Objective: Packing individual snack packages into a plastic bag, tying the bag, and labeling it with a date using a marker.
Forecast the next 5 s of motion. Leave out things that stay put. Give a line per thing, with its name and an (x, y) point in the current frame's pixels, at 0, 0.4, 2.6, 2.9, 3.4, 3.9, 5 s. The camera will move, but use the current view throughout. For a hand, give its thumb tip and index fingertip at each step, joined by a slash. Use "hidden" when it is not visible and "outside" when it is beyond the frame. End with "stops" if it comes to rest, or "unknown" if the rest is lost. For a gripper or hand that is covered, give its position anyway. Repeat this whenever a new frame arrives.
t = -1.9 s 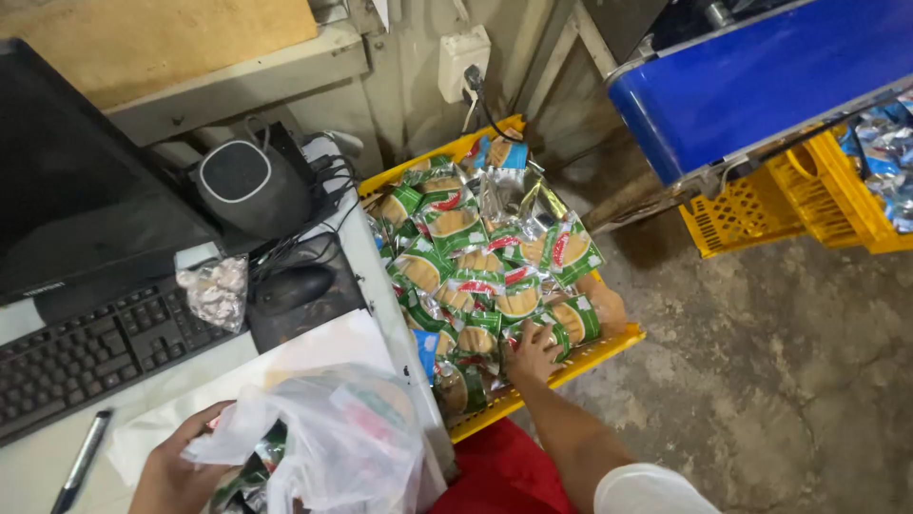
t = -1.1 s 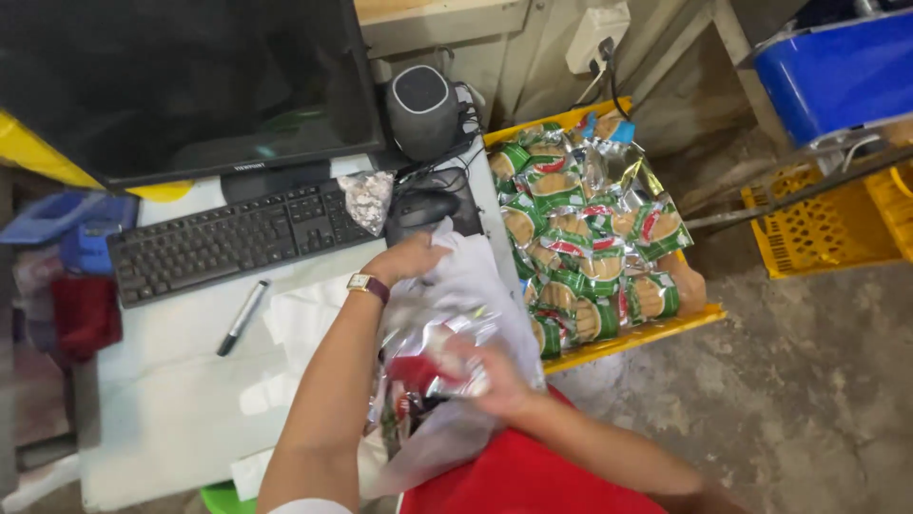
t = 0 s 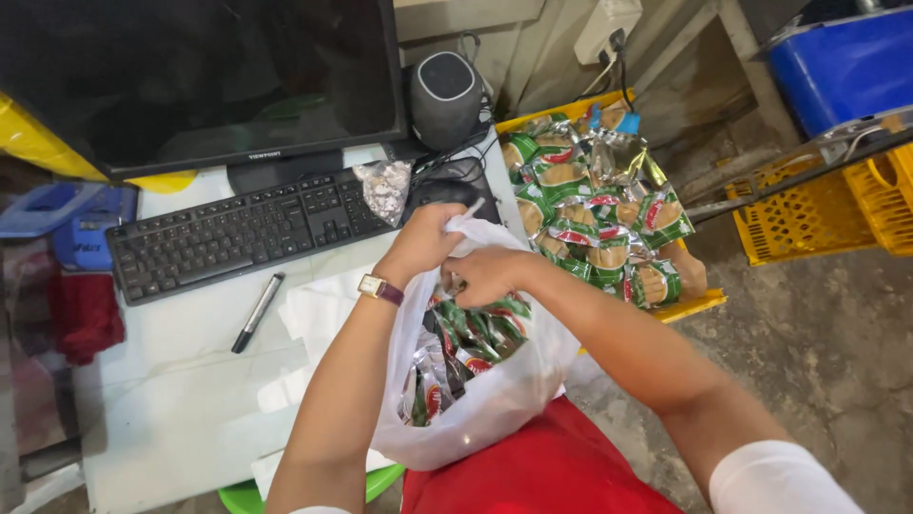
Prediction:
translucent white plastic bag: (478, 350) (474, 347) (497, 321) (497, 321) (497, 321) (497, 321) (475, 325)
blue snack packet: hidden hidden hidden hidden hidden (622, 141) (488, 291)
green snack packet: (575, 224) (575, 224) (590, 232) (653, 254) (674, 277) hidden (434, 281)
left hand: (461, 235)/(468, 219) (471, 232)/(480, 215) (606, 393)/(594, 371) (665, 301)/(612, 269) (700, 293)/(646, 268) unknown
right hand: (462, 303)/(449, 281) (462, 290)/(453, 287) (621, 254)/(624, 252) (689, 251)/(685, 259) (694, 239)/(686, 242) (632, 162)/(637, 153) (471, 248)/(469, 257)

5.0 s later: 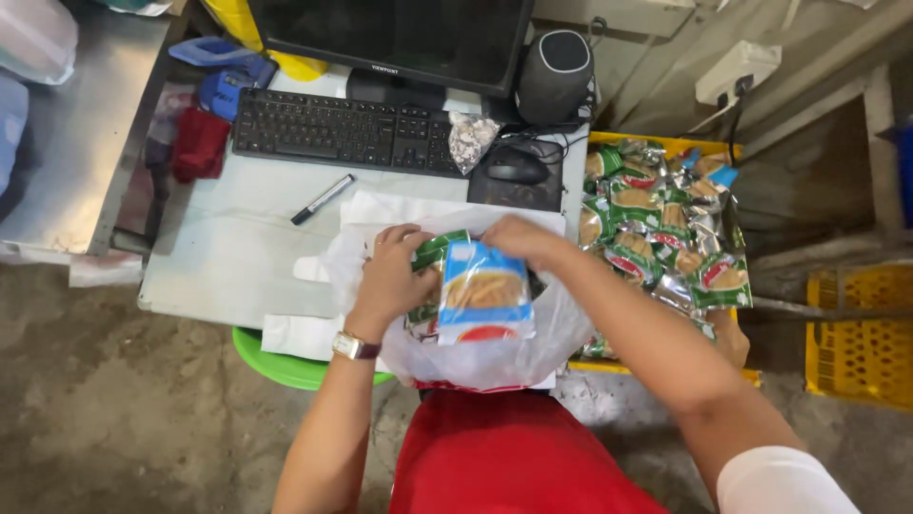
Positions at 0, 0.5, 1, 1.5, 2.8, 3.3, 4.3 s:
translucent white plastic bag: (456, 314) (446, 296) (439, 296) (466, 298) (443, 306) (480, 315) (460, 307)
blue snack packet: (485, 291) (484, 175) (489, 166) (492, 192) stops
green snack packet: (435, 260) (421, 248) (411, 262) (413, 279) (392, 274) (418, 270) (439, 260)
green snack packet: hidden hidden hidden (638, 299) (465, 262) (503, 273) (502, 245)
green snack packet: (687, 341) (687, 341) (687, 341) (687, 341) (687, 341) (632, 340) (431, 335)
left hand: (433, 271)/(431, 238) (441, 309)/(448, 263) (447, 323)/(442, 282) (447, 332)/(439, 305) (489, 322)/(475, 263) (502, 327)/(470, 258) (391, 358)/(376, 294)
right hand: (484, 246)/(480, 253) (533, 157)/(521, 153) (502, 159)/(497, 155) (632, 270)/(625, 274) (489, 344)/(497, 306) (622, 327)/(623, 313) (445, 292)/(440, 286)

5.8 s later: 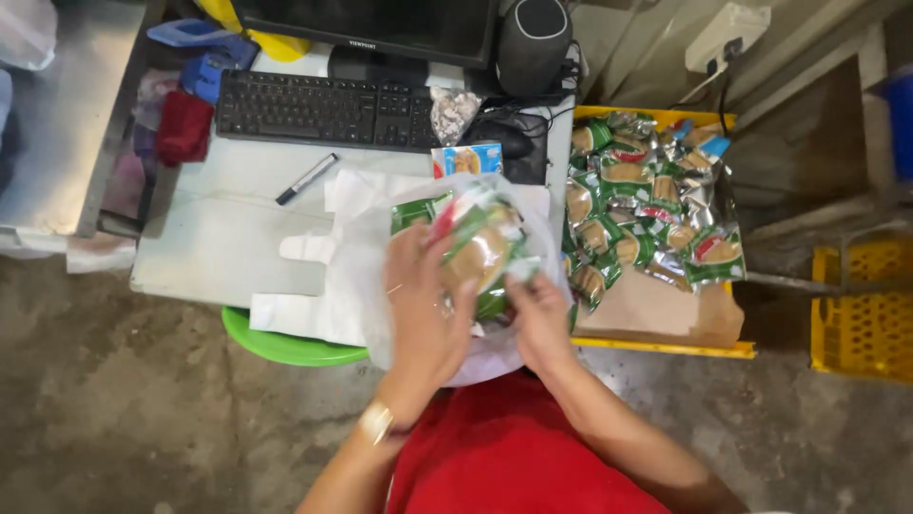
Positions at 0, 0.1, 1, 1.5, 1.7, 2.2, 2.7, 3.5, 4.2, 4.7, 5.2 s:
translucent white plastic bag: (464, 286) (464, 287) (464, 276) (480, 265) (480, 265) (473, 276) (481, 256) (499, 253) (484, 246) (482, 258) (503, 260)
green snack packet: (478, 246) (454, 265) (466, 299) (487, 288) hidden hidden hidden hidden hidden hidden hidden
green snack packet: (592, 278) (592, 278) (569, 301) (652, 189) (510, 232) (498, 271) (515, 251) (529, 252) hidden hidden hidden
left hand: (463, 285)/(444, 243) (484, 283)/(463, 237) (502, 335)/(506, 281) (506, 287)/(481, 252) (515, 233)/(449, 179) (506, 250)/(468, 210) (509, 243)/(465, 198) (394, 251)/(395, 259) (386, 283)/(371, 260) (436, 203)/(423, 182) (489, 191)/(486, 188)
right hand: (517, 280)/(518, 272) (487, 330)/(491, 310) (553, 318)/(552, 303) (686, 223)/(687, 211) (566, 275)/(574, 245) (585, 254)/(603, 193) (625, 239)/(598, 187) (617, 215)/(631, 169) (502, 328)/(480, 259) (519, 255)/(519, 250) (482, 259)/(468, 255)

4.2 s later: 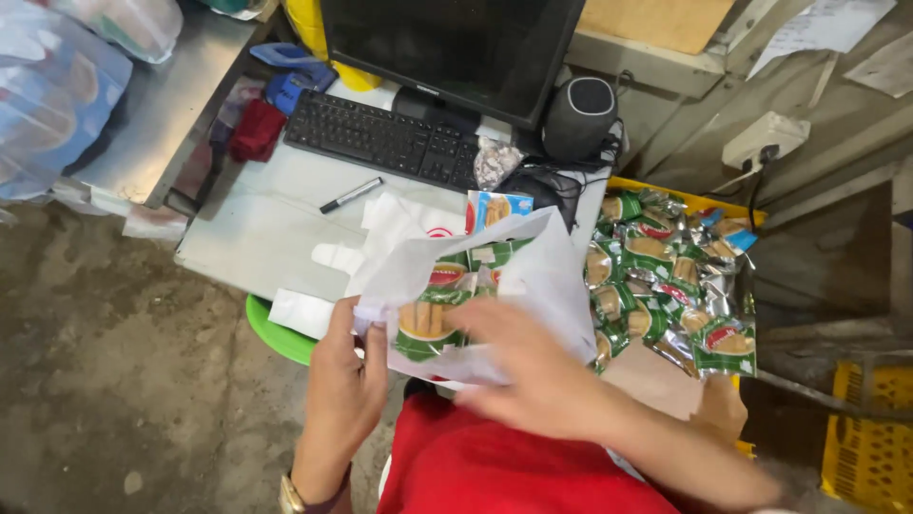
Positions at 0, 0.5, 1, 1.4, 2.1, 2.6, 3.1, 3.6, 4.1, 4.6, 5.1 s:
translucent white plastic bag: (478, 300) (482, 309) (500, 314) (491, 305) (484, 303) (494, 299) (492, 300) (495, 307) (493, 310) stops
left hand: (380, 320)/(370, 297) (447, 251)/(439, 229) (496, 249)/(494, 245) (491, 280)/(487, 258) (481, 301)/(477, 294) (455, 304)/(448, 284) (469, 307)/(475, 304) (461, 317)/(462, 316) (490, 310)/(496, 308) (496, 319)/(495, 311) (484, 321)/(487, 316)
right hand: (479, 381)/(469, 312) (515, 313)/(516, 307) (480, 310)/(468, 304) (535, 281)/(523, 270) (485, 274)/(485, 266) (527, 297)/(530, 298) (519, 299)/(519, 296) (537, 296)/(536, 297) (505, 299)/(498, 297) (504, 316)/(498, 314) (502, 319)/(491, 296)

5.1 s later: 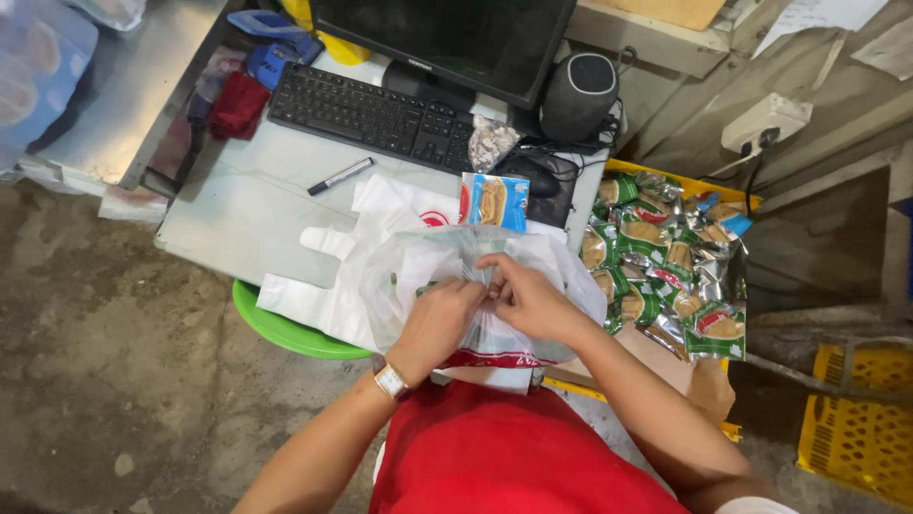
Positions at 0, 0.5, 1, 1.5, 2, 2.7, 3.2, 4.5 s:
translucent white plastic bag: (485, 297) (486, 297) (484, 293) (490, 294) (498, 294) (501, 290) (488, 297) (492, 321)
left hand: (476, 302)/(479, 297) (484, 292)/(483, 301) (473, 267)/(468, 270) (431, 299)/(440, 258) (538, 258)/(539, 248) (546, 259)/(570, 241) (524, 245)/(514, 251) (446, 301)/(434, 301)
right hand: (494, 300)/(483, 277) (493, 305)/(493, 296) (501, 314)/(509, 312) (429, 360)/(429, 334) (518, 382)/(506, 335) (513, 314)/(528, 282) (530, 342)/(543, 338) (555, 337)/(566, 346)

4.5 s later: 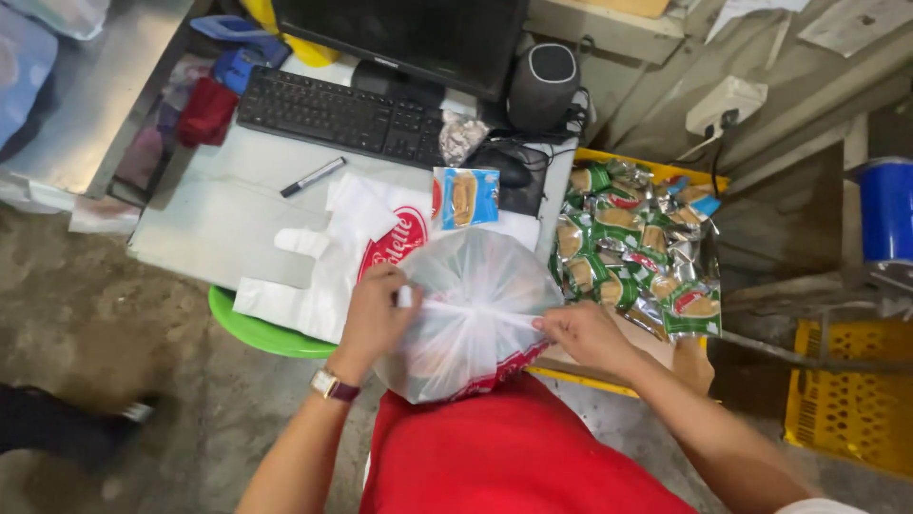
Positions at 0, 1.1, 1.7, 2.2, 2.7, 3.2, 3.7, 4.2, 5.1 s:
left hand: (423, 296)/(412, 296) (440, 321)/(438, 312) (478, 317)/(486, 305) (475, 304)/(467, 297) (471, 316)/(459, 313) (467, 309)/(467, 294) (470, 303)/(467, 296) (477, 299)/(472, 302) (471, 299)/(473, 293)
right hand: (532, 327)/(544, 336) (522, 307)/(518, 313) (494, 300)/(482, 292) (488, 300)/(482, 294) (495, 290)/(490, 287) (481, 310)/(477, 296) (483, 306)/(486, 295) (484, 310)/(500, 309) (490, 304)/(496, 303)

